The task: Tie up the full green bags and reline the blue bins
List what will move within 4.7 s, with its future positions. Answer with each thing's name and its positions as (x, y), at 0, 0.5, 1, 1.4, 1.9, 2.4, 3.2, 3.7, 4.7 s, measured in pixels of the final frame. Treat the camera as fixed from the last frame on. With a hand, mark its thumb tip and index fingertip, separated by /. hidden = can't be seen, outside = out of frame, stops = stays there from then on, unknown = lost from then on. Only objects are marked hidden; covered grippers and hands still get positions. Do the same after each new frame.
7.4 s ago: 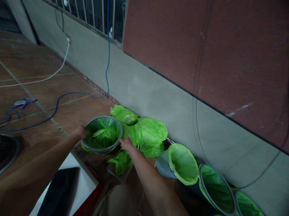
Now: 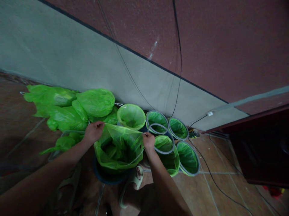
filled green drawstring bag: (119, 147) (120, 148) (120, 145) (121, 145) (120, 146) (119, 148) (120, 152) (124, 149) (122, 157)
left hand: (103, 125)/(105, 125) (109, 127)/(106, 121) (140, 158)/(140, 154) (138, 153)/(137, 158) (138, 148)/(135, 147) (131, 147)/(131, 151) unknown
right hand: (143, 134)/(142, 135) (148, 139)/(146, 143) (135, 150)/(137, 151) (138, 144)/(137, 145) (138, 148)/(137, 145) (133, 152)/(133, 146) (136, 148)/(137, 146) (146, 137)/(147, 135) (133, 135)/(131, 130)

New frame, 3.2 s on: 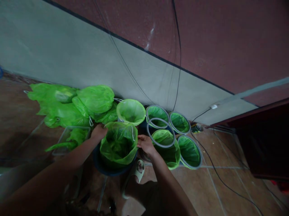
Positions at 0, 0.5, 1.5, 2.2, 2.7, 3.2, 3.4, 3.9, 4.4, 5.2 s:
filled green drawstring bag: (119, 145) (122, 142) (119, 148) (119, 148) (118, 148) (118, 148) (117, 150) (120, 146) (119, 146) (120, 150)
right hand: (135, 141)/(136, 139) (144, 130)/(145, 128) (130, 128)/(127, 123) (149, 119)/(150, 121) (129, 133)/(128, 135) (129, 128)/(125, 129) (126, 129)/(123, 129) (139, 125)/(136, 126) (147, 128)/(146, 131) (139, 125)/(140, 119)

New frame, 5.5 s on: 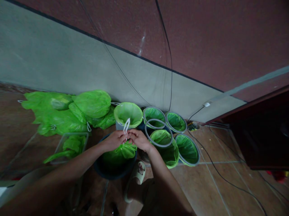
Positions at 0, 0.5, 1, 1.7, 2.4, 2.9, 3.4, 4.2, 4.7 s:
filled green drawstring bag: (120, 154) (119, 154) (117, 154) (114, 153) (117, 154) (117, 154) (117, 156) (118, 157) (118, 158)
left hand: (128, 135)/(127, 141) (127, 134)/(128, 137) (126, 130)/(124, 136) (122, 133)/(124, 129) (123, 137)/(123, 139) (113, 143)/(113, 143) unknown
right hand: (127, 136)/(125, 137) (122, 140)/(123, 138) (120, 138)/(121, 133) (121, 140)/(121, 139) (124, 139)/(124, 137) (133, 141)/(132, 137) (121, 159)/(119, 153) (122, 145)/(118, 144) (122, 143)/(120, 141)

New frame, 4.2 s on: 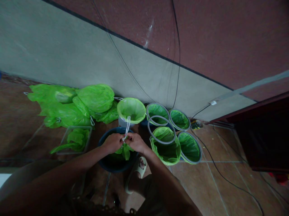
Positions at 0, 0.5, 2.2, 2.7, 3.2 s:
left hand: (123, 141)/(123, 143) (125, 141)/(125, 145) (125, 141)/(124, 144) (126, 150)/(132, 130) (122, 135)/(122, 139)
right hand: (125, 140)/(121, 139) (125, 138)/(123, 136) (125, 149)/(125, 147) (133, 126)/(129, 135) (120, 147)/(121, 126)

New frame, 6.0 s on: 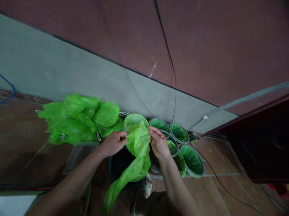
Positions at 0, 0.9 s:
empty green trash bag: (136, 155) (148, 145)
left hand: (128, 139)/(125, 144) (128, 136)/(127, 134)
right hand: (150, 131)/(150, 129) (159, 140)/(157, 141)

